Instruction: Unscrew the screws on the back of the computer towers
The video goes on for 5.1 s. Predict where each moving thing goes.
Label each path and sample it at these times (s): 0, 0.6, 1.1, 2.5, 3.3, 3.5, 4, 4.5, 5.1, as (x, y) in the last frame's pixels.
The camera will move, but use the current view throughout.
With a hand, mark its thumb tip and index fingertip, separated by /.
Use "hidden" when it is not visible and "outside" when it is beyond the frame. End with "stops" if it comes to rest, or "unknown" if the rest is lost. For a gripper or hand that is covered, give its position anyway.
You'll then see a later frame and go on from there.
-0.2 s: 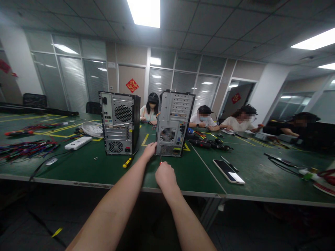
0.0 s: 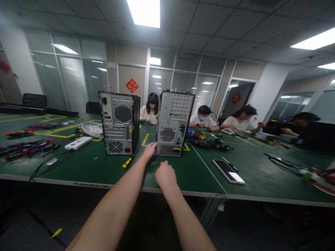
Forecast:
red and black screwdriver: (162, 162) (161, 161) (161, 161) (163, 166) (172, 176) (174, 174) (175, 156) (171, 154) (172, 154)
right hand: (163, 168)/(163, 167) (162, 167)/(163, 163) (161, 168)/(163, 164) (164, 172)/(165, 171) (174, 181)/(174, 182) (174, 180)/(175, 180) (176, 160)/(176, 157) (172, 159)/(171, 153) (172, 159)/(172, 154)

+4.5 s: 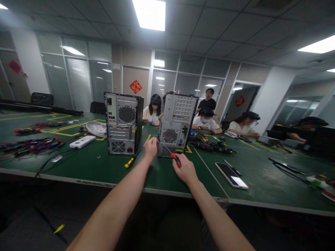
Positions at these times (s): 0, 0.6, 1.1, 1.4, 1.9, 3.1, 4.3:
left hand: (155, 139)/(158, 144) (159, 140)/(158, 144) (94, 168)/(90, 167) (97, 175)/(95, 175) (128, 163)/(126, 164) (161, 148)/(159, 148) (161, 148)/(159, 149)
right hand: (174, 161)/(173, 155) (174, 160)/(174, 156) (174, 160)/(174, 156) (174, 160)/(174, 156) (174, 160)/(173, 156) (177, 164)/(176, 162) (176, 163)/(175, 158)

